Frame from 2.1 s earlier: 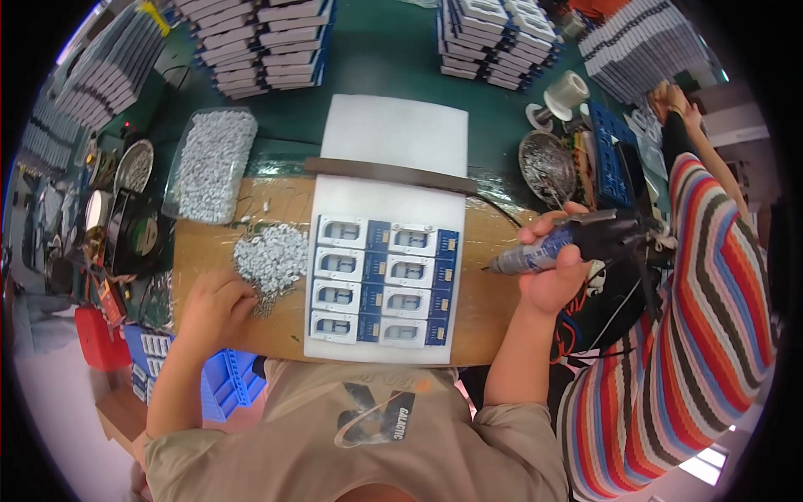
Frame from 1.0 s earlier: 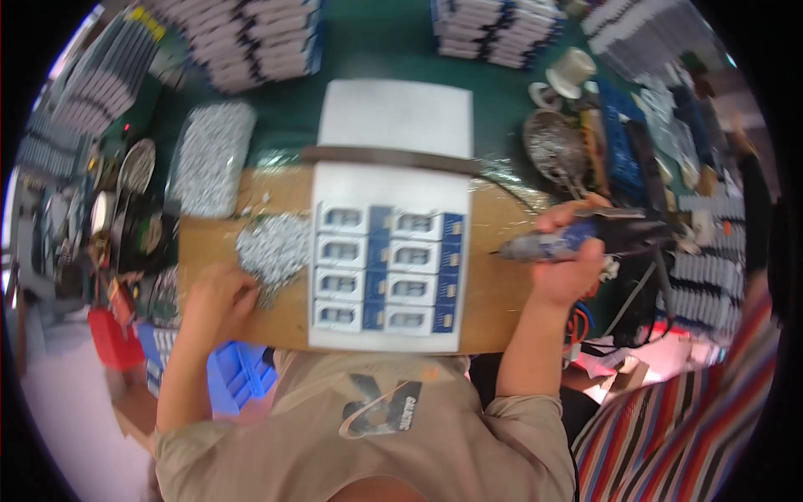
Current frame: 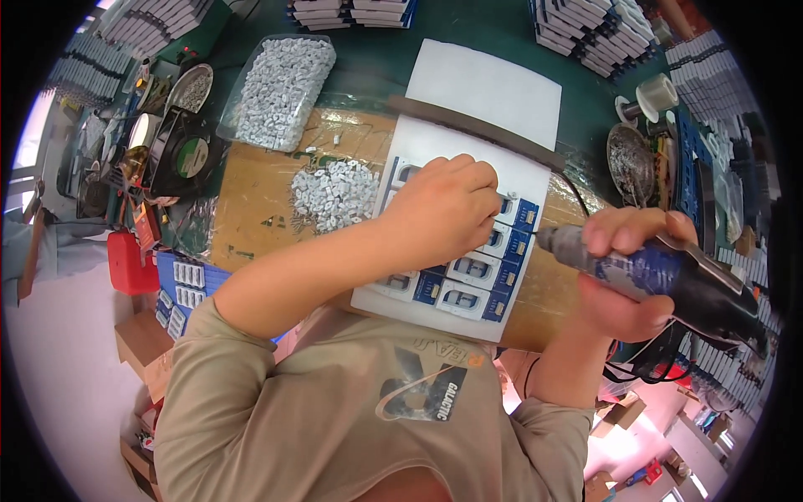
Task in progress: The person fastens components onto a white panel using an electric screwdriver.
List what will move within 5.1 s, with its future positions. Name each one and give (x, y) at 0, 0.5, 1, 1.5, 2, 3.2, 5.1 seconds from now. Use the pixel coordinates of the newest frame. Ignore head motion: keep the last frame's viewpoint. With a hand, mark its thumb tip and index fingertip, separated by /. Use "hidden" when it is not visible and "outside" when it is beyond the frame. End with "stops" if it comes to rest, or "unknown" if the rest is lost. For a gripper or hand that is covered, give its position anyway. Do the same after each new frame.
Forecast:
blue and black electric screwdriver: (655, 274) (624, 232) (611, 220) (601, 206) (633, 255) (636, 278) (631, 273)
left hand: (484, 223)/(487, 214) (486, 222)/(489, 214) (488, 224)/(488, 213) (485, 221)/(482, 213) (482, 222)/(480, 211) (355, 243)/(356, 232) (361, 232)/(358, 228)
right hand: (660, 348)/(675, 218) (624, 307)/(617, 156) (580, 268)/(579, 156) (570, 241)/(577, 137) (651, 331)/(651, 186) (642, 305)/(643, 229) (643, 309)/(644, 230)

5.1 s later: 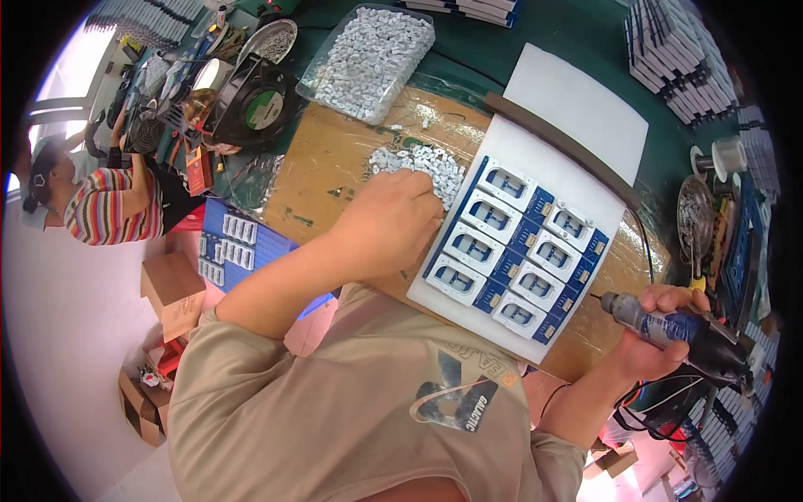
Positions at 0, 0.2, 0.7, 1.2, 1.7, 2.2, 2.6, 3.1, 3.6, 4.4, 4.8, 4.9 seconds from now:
blue and black electric screwdriver: (679, 330) (681, 334) (679, 341) (694, 346) (696, 321) (690, 306) (691, 299) (694, 350) (676, 340) stops
left hand: (435, 224)/(432, 219) (437, 224)/(437, 218) (429, 227)/(436, 221) (564, 260)/(570, 254) (569, 259)/(574, 253) (570, 259)/(573, 253) (569, 260)/(572, 253) (530, 219)/(537, 206) (414, 231)/(413, 220) (418, 230)/(436, 217) (413, 250)/(414, 240) (414, 251)/(413, 242)
right hand: (681, 368)/(698, 291) (681, 365)/(699, 291) (663, 374)/(692, 297) (664, 403)/(727, 289) (649, 381)/(709, 260) (663, 344)/(688, 240) (658, 347)/(686, 232) (693, 408)/(726, 312) (682, 368)/(699, 294) stops

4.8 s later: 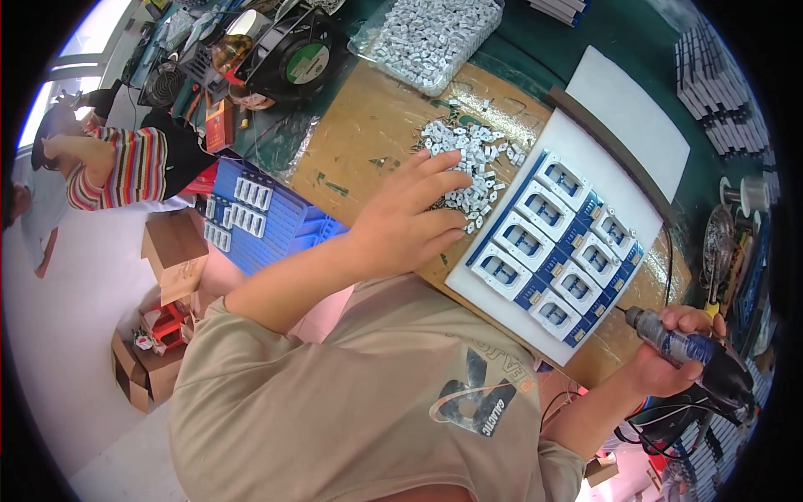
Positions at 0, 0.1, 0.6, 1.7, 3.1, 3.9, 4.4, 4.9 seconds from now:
blue and black electric screwdriver: (693, 351) (693, 352) (693, 352) (693, 385) hidden (681, 397) (696, 376) (719, 325)
left hand: (454, 234)/(458, 224) (455, 236)/(456, 227) (454, 236)/(458, 227) (415, 234)/(416, 226) (456, 234)/(458, 224) (524, 256)/(534, 251) (578, 270)/(586, 268) (587, 244)/(589, 237)
right hand: (694, 381)/(714, 316) (693, 380)/(714, 316) (698, 381)/(715, 315) (705, 433)/(731, 368) unknown

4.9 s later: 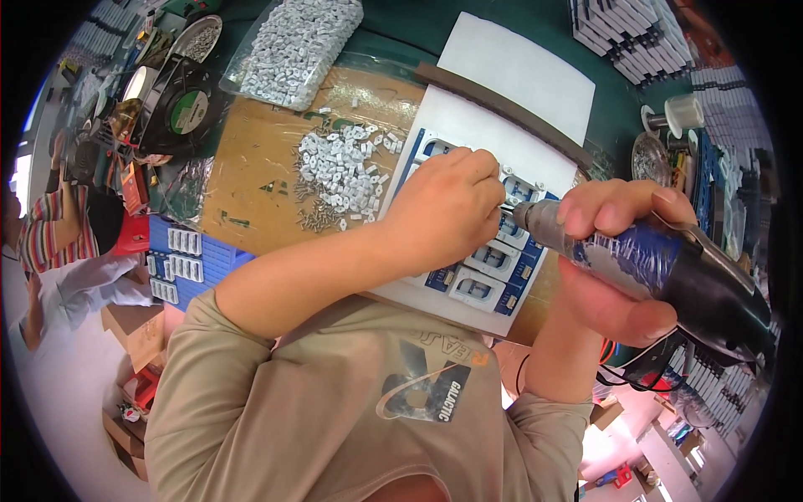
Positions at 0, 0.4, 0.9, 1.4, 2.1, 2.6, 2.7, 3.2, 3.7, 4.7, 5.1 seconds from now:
blue and black electric screwdriver: (652, 261) (643, 249) (638, 244) (623, 217) (629, 231) (616, 210) (619, 211) (677, 299) (648, 295) stops
left hand: (491, 210)/(492, 202) (492, 210)/(492, 203) (491, 211)/(492, 203) (493, 215)/(486, 209) (493, 213)/(489, 208) (492, 212)/(487, 206) (492, 211)/(488, 205) (491, 207)/(488, 204) (416, 178)/(417, 161) (351, 233)/(352, 222) (340, 234)/(339, 224)
right hand: (652, 370)/(671, 189) (640, 365)/(660, 170) (632, 365)/(642, 164) (619, 317)/(603, 141) (613, 333)/(611, 140) (599, 271)/(576, 131) (604, 264)/(575, 124) (691, 389)/(718, 238) (658, 345)/(668, 245) (667, 334)/(671, 246) (670, 335)/(671, 248)

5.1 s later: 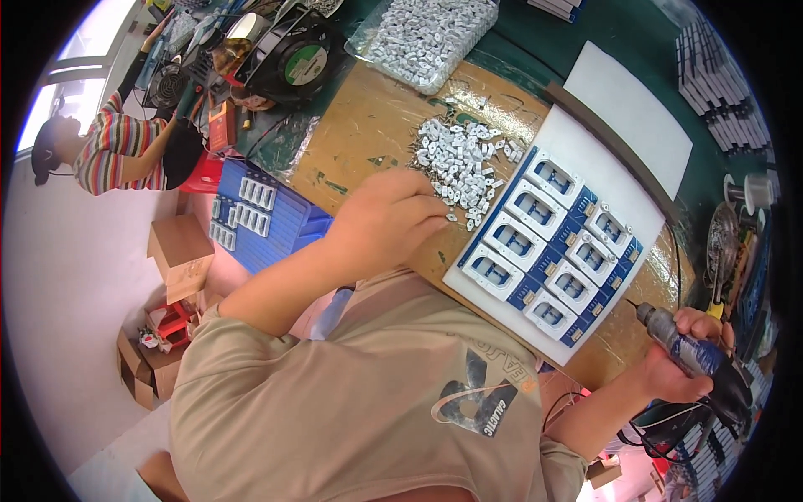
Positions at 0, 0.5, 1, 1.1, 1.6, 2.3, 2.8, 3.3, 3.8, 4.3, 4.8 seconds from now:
blue and black electric screwdriver: (698, 356) (698, 356) (698, 353) (699, 354) (698, 353) (697, 355) (696, 358) (697, 358) (696, 378) (700, 362) (697, 352)
small white plastic clip: (452, 217) (452, 217) (452, 217) (452, 217) (452, 217) (452, 217) (453, 221) (502, 238) (552, 257) (593, 275) (593, 272)
left hand: (440, 225)/(442, 215) (442, 238)/(446, 229) (442, 243)/(448, 233) (444, 243)/(450, 233) (440, 239)/(448, 233) (431, 238)/(452, 227) (442, 227)/(449, 215) (438, 226)/(450, 219) (561, 270)/(570, 267) (576, 269)/(582, 266) (578, 273)/(575, 266)
right hand: (704, 402)/(725, 320) (702, 404)/(723, 322) (702, 401)/(725, 314) (702, 402)/(725, 315) (700, 405)/(724, 317) (700, 406)/(725, 319) (700, 405)/(724, 319) (694, 416)/(724, 320) (668, 473)/(733, 343) (663, 458)/(731, 301) (651, 451)/(718, 290)

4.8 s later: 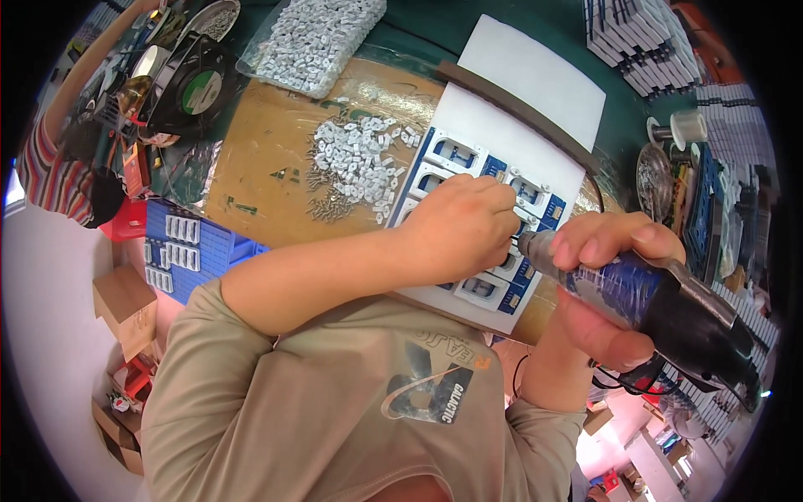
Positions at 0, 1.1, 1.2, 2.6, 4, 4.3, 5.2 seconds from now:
blue and black electric screwdriver: (640, 295) (651, 332) (652, 331) (639, 317) (630, 317) (631, 318) (624, 328)
left hand: (501, 242)/(496, 235) (476, 232)/(479, 220) (452, 220)/(456, 208) (369, 228)/(373, 222) (360, 225)/(368, 212) (370, 231)/(374, 222) (369, 227)/(377, 217)
right hand: (617, 403)/(650, 229) (634, 409)/(685, 279) (644, 404)/(687, 279) (645, 386)/(663, 284) (643, 376)/(666, 274) (643, 377)/(666, 275) (614, 392)/(651, 290)

